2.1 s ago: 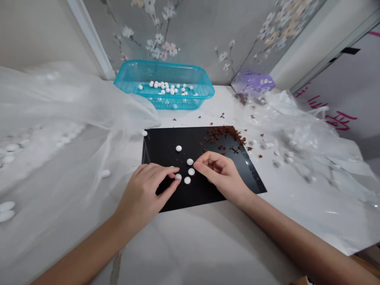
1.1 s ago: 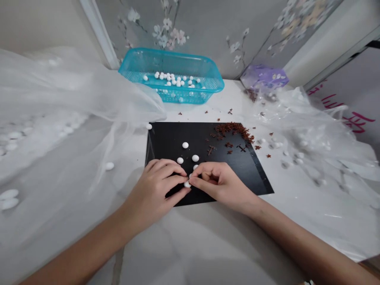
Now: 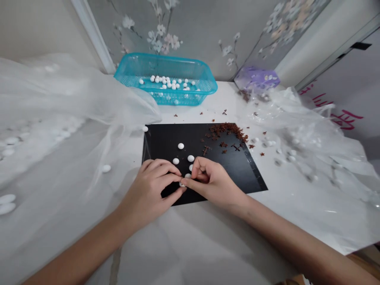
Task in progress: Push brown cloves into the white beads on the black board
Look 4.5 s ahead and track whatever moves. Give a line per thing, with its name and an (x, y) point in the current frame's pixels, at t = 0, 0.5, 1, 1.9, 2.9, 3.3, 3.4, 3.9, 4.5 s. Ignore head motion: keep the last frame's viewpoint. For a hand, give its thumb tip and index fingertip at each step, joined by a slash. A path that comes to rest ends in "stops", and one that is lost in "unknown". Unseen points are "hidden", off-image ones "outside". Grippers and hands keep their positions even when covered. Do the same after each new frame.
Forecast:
white bead: (181, 146) (181, 146) (186, 156) (178, 171) (184, 195) stops
left hand: (181, 183)/(182, 184) (179, 179)/(182, 176) (178, 179)/(178, 167) (175, 177)/(176, 172) (184, 198)/(180, 197) (184, 198)/(181, 198) (184, 198)/(180, 199) (183, 197)/(178, 200) (183, 195)/(177, 199)
right hand: (182, 183)/(196, 179) (186, 163)/(178, 153) (193, 173)/(183, 164) (228, 144)/(227, 147) (187, 192)/(190, 200) (185, 193)/(192, 199) (184, 194)/(192, 199) (183, 193)/(197, 196) (184, 194)/(204, 194)

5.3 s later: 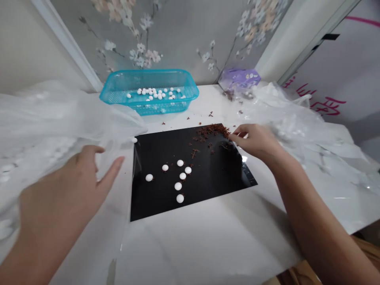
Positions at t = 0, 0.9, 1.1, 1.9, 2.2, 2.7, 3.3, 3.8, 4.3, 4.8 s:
white bead: (178, 186) (178, 186) (178, 186) (173, 191) (173, 191) (173, 191) (171, 192) (171, 192) (169, 188) (167, 184)
left hand: (124, 169)/(105, 162) (104, 175)/(98, 199) (122, 173)/(118, 181) (172, 195)/(170, 193) (172, 194)/(169, 195) (171, 194)/(166, 198) (171, 193)/(167, 198) (170, 193)/(169, 195) (169, 194)/(166, 198) (165, 189)/(166, 185)
right hand: (232, 138)/(234, 140) (217, 142)/(213, 143) (216, 138)/(213, 137) (180, 180)/(177, 181) (178, 184)/(175, 187) (181, 191)/(174, 193) (182, 192)/(182, 201) (177, 201)/(176, 203) (169, 203)/(174, 197) (180, 170)/(176, 164)

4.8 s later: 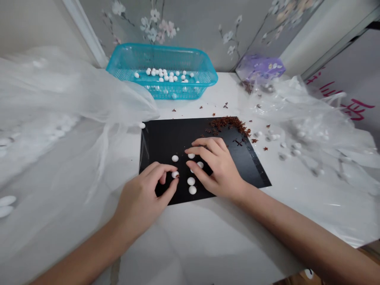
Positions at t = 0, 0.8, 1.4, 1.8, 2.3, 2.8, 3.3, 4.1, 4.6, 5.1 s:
white bead: (175, 174) (184, 174) stops
white bead: (158, 166) (158, 166) (158, 166) (158, 166) (158, 166) (158, 166) (158, 166) (158, 166) (158, 166) (167, 166)
white bead: hidden hidden hidden (172, 183) (175, 186) (176, 186) (175, 186) (176, 186) (168, 172) (177, 168)
brown clove: hidden hidden hidden (201, 148) (187, 173) (176, 185) (177, 185) (177, 184) (168, 172) hidden
left hand: (173, 179)/(174, 175) (148, 143)/(151, 130) (155, 154)/(160, 145) (171, 188)/(172, 188) (171, 189)/(177, 183) (175, 190)/(176, 172) (175, 189)/(176, 172) (176, 188)/(175, 168) (166, 178)/(170, 165) (173, 187)/(171, 152)
right hand: (192, 161)/(189, 155) (221, 140)/(217, 133) (227, 135)/(221, 138) (206, 151)/(204, 150) (193, 175)/(189, 176) (185, 184)/(180, 188) (184, 192)/(177, 192) (187, 185)/(182, 186) (191, 205)/(186, 142) (184, 205)/(187, 138)

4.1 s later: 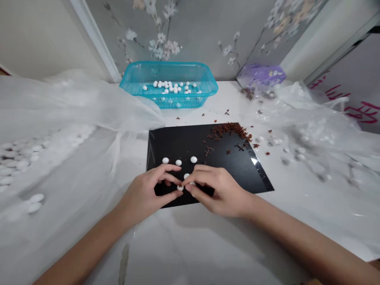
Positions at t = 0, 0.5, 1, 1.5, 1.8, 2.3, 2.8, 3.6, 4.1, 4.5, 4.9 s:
white bead: (194, 159) (194, 159) (194, 159) (187, 173) hidden hidden hidden hidden hidden hidden hidden
white bead: (195, 173) (195, 173) (195, 173) (189, 181) hidden hidden hidden hidden hidden hidden hidden
white bead: (166, 160) (166, 160) (172, 169) hidden hidden hidden hidden hidden hidden hidden hidden
white bead: (180, 188) (173, 175) (180, 171) (176, 180) hidden hidden hidden hidden hidden hidden hidden
brown clove: (180, 186) (173, 175) hidden hidden hidden hidden hidden hidden hidden hidden hidden
left hand: (180, 190)/(179, 171) (171, 181)/(174, 168) (177, 188)/(175, 157) (186, 192)/(179, 159) (172, 175)/(166, 160) (152, 166)/(153, 164) (136, 164)/(136, 162) (140, 167)/(144, 167) (139, 170)/(144, 170) (141, 172)/(144, 174) (144, 176)/(141, 163)
right hand: (190, 186)/(185, 188) (194, 205)/(188, 147) (187, 206)/(189, 143) (176, 198)/(173, 156) (163, 190)/(163, 164) (158, 180)/(161, 172) (151, 103)/(158, 119) (166, 159)/(175, 145) (157, 93)/(157, 96) (4, 177)/(13, 173) unknown

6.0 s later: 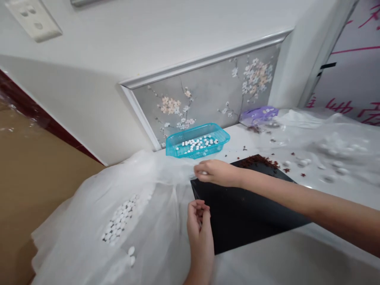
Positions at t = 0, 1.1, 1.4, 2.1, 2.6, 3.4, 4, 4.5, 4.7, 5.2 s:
white bead: hidden (222, 183) (222, 183) (222, 183) (232, 192) (237, 192) (239, 191) (231, 179) (229, 176) (234, 170)
left hand: (206, 206)/(205, 205) (209, 202)/(208, 203) (214, 198)/(213, 194) (221, 180)/(221, 174) (232, 192)/(233, 188) (236, 196)/(232, 186) (236, 195)/(232, 186) (226, 182)/(217, 174) (223, 181)/(215, 174) (218, 182)/(214, 176)
right hand: (197, 176)/(199, 179) (230, 171)/(223, 167) (251, 174)/(245, 175) (243, 191)/(242, 195) (240, 185)/(242, 189) (241, 189)/(243, 193) (237, 191)/(244, 190) (261, 163)/(259, 158) (263, 163)/(258, 162) (256, 164)/(256, 164)

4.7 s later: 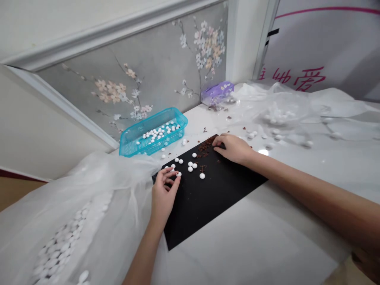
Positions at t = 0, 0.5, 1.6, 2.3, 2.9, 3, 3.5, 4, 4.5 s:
white bead: (202, 176) (202, 176) (196, 181) (192, 180) (191, 179) (191, 179) (189, 179) (190, 181) (187, 179)
left hand: (179, 177)/(172, 170) (175, 179)/(172, 173) (195, 184)/(195, 177) (193, 182)/(189, 182) (192, 181)/(188, 182) (192, 181)/(188, 182) (189, 180)/(187, 183) (190, 181)/(187, 184) (188, 180)/(185, 181)
right hand: (217, 148)/(214, 147) (210, 151)/(210, 151) (198, 166)/(198, 167) (194, 174)/(194, 176) (194, 174)/(195, 177) (194, 175)/(194, 177) (192, 180)/(191, 176) (192, 183)/(190, 181) (217, 154)/(211, 156)

